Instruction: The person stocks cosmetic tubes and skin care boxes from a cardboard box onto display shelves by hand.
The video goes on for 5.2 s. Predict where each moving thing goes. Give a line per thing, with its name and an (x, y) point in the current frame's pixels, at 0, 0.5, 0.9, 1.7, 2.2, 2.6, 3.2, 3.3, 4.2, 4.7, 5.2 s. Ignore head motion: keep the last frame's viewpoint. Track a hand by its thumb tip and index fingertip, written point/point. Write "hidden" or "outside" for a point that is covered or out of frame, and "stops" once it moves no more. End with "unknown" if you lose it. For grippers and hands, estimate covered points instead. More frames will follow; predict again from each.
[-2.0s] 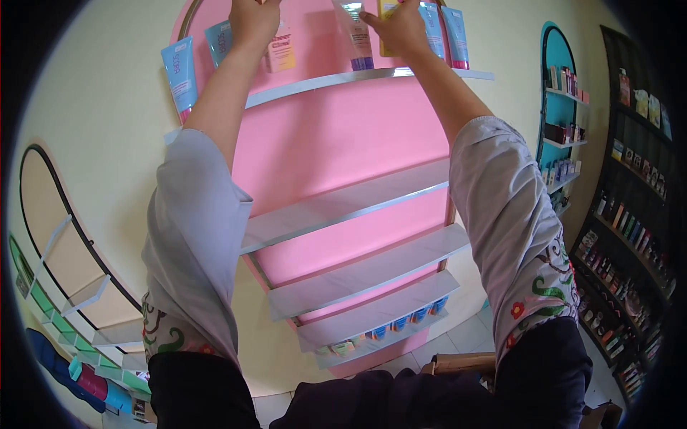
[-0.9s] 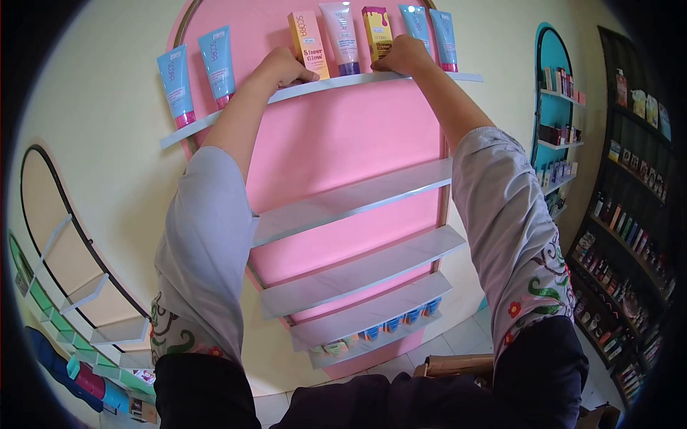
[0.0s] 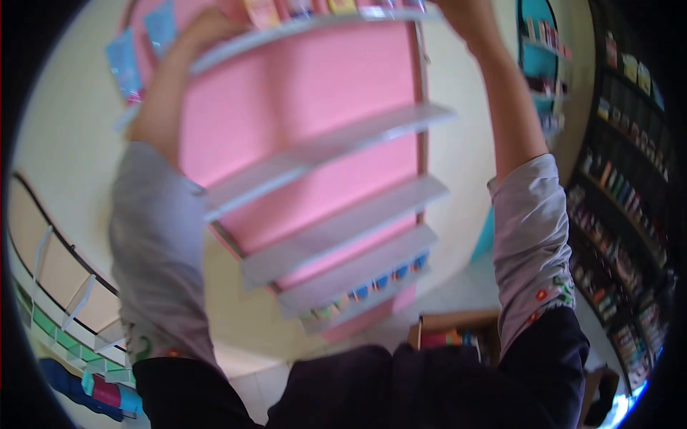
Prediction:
peach Sheer Glow box: (261, 11) (261, 11) (261, 11) (261, 11) (261, 11) (261, 11) (261, 11) (261, 11) (261, 11) (261, 11) outside
yellow box with magenta top: hidden hidden hidden (451, 338) (447, 338) (458, 331) (393, 277) (366, 266) (212, 12) (209, 14) (213, 17)
left hand: (253, 31)/(234, 34) (423, 301)/(411, 307) (433, 380)/(434, 373) (419, 395)/(420, 384) (416, 397)/(415, 388) (424, 372)/(424, 360) (378, 303)/(385, 288) (354, 298)/(361, 275) (225, 342)/(234, 313) (225, 340)/(232, 316) (221, 347)/(232, 322)
right hand: outside (507, 296)/(502, 298) (475, 348)/(478, 339) (431, 369)/(434, 354) (445, 340)/(455, 335) (462, 328)/(466, 317) (391, 305)/(400, 270) (362, 307)/(370, 272) (202, 53)/(228, 17) (197, 57)/(225, 26) (250, 26)/outside

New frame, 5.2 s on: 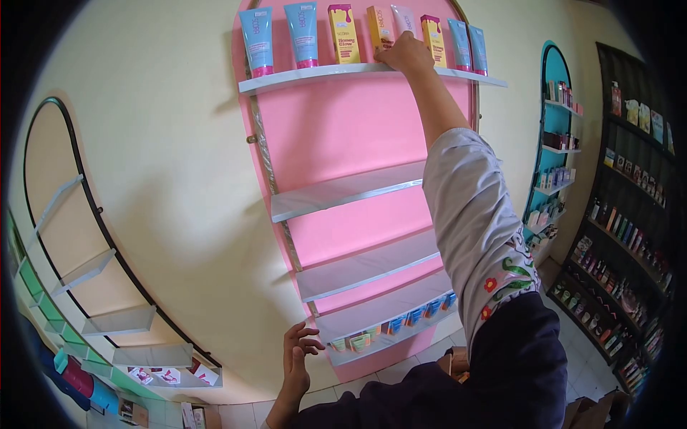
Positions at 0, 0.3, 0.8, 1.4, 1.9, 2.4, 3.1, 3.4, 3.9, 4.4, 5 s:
blue tube with clear cap: (480, 386) (480, 386) (480, 386) (480, 386) (480, 386) (482, 385) (426, 372) (388, 381) (338, 318) (327, 309) (327, 310)
blue tube with clear cap: (486, 379) (486, 379) (486, 379) (486, 379) (486, 379) (486, 379) (478, 383) (473, 390) (500, 381) (414, 319) (349, 303)
right hand: (378, 55)/(405, 43) (376, 59)/(400, 47) (376, 59)/(395, 46) (528, 248)/(527, 254) (484, 389)/(489, 392) (483, 384)/(482, 391) (469, 388)/(474, 388) (469, 400)/(477, 398) (505, 374)/(508, 372) (418, 317)/(421, 311) (351, 300)/(352, 289)

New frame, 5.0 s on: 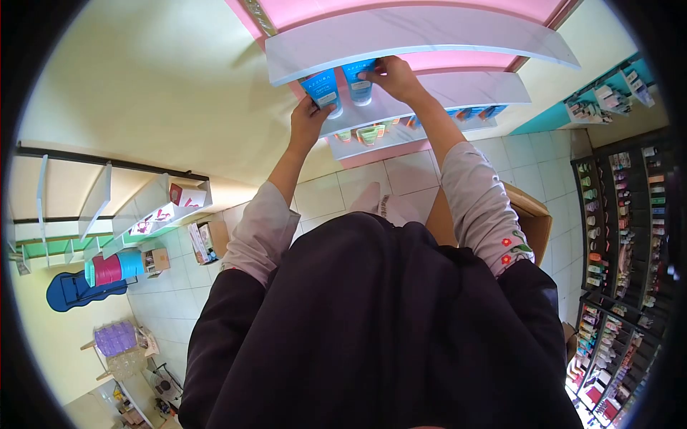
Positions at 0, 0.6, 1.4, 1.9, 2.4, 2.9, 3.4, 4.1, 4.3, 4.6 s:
left hand: (333, 107)/(327, 97) (333, 116)/(327, 105) (330, 116)/(325, 102) (329, 116)/(325, 104) (332, 116)/(326, 104) (330, 116)/(324, 104) (325, 118)/(320, 107) (398, 214)/(396, 201) (410, 228)/(406, 213) (401, 250)/(392, 233)
right hand: (362, 78)/(365, 61) (362, 103)/(364, 83) (365, 103)/(367, 83) (369, 104)/(370, 83) (380, 110)/(386, 87) (360, 106)/(365, 86) (368, 106)/(372, 84) (477, 231)/(479, 226) (456, 227)/(460, 220) (452, 230)/(457, 214)

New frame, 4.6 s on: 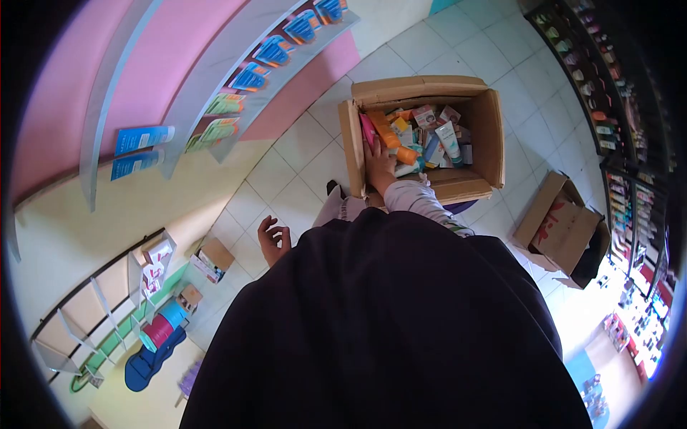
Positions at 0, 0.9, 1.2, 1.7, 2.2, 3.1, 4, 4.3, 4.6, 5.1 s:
pink tube with green cap: hidden (366, 128) (379, 151) (323, 186) (253, 165) outside outside outside outside outside
pink tube with green cap: (368, 132) (370, 124) (385, 136) (340, 176) (358, 77) outside stops
left hand: (285, 228)/(268, 217) (296, 233)/(281, 220) (302, 230)/(286, 217) (337, 177)/(346, 164) (266, 157)/(281, 146) outside outside outside outside outside
right hand: (370, 161)/(367, 140) (376, 152)/(366, 141) (381, 170)/(377, 146) (360, 226)/(343, 190) (352, 106)/(345, 87) outside (428, 95)/(443, 85) (434, 111)/(448, 100) (440, 121)/(455, 110) (449, 136)/(462, 127)

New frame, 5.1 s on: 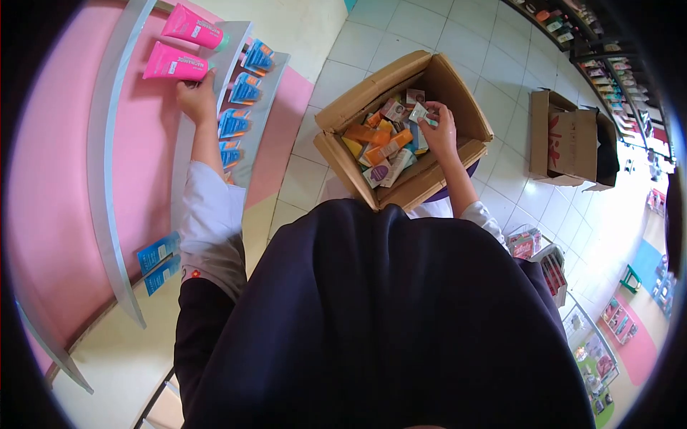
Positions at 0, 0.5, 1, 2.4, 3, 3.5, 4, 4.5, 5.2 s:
orange tube with white label: (366, 135) (360, 134) (357, 180) (151, 198) (157, 190) (156, 183) (156, 183) (154, 187) (153, 211)
orange tube with white label: (389, 147) (389, 147) (389, 147) (166, 148) (160, 162) (160, 154) (158, 150) (157, 150) (167, 111)
left hand: (214, 68)/(199, 75) (293, 135)/(268, 131) (364, 179)/(365, 176) (169, 188)/(160, 188) (184, 181)/(173, 183) (185, 175)/(176, 178) (186, 174)/(177, 179) (183, 178)/(175, 181) (180, 198)/(172, 201)
right hand: (420, 120)/(427, 106) (372, 144)/(367, 132) (386, 185)/(378, 185) (184, 167)/(173, 144) (177, 170)/(162, 146) (184, 163)/(167, 142) (184, 159)/(166, 139) (181, 159)/(171, 135) (192, 124)/(180, 102)

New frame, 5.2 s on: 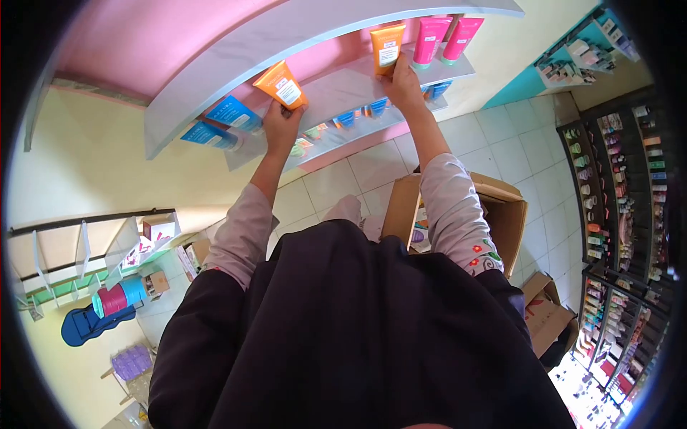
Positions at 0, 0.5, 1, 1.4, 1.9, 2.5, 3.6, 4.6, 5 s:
white tube with teal cap: hidden hidden (436, 244) (432, 246) (456, 238) (404, 231) (105, 110) (108, 103) (114, 108)
white tube with teal cap: (475, 231) (475, 231) (475, 231) (475, 231) (475, 231) (473, 228) (571, 60) outside hidden
left hand: (305, 105)/(293, 97) (302, 107)/(291, 98) (356, 204)/(342, 179) (391, 239)/(388, 214) (429, 258)/(425, 235) (403, 248)/(396, 219) (146, 117)/(131, 105) (152, 121)/(139, 105) (138, 176)/(115, 180)
right hand: (379, 76)/(394, 56) (392, 81)/(413, 57) (484, 232)/(482, 230) (437, 241)/(433, 238) (444, 240)/(438, 234) (468, 238)/(481, 233) (545, 57)/(554, 48) outside (568, 71)/(573, 76)

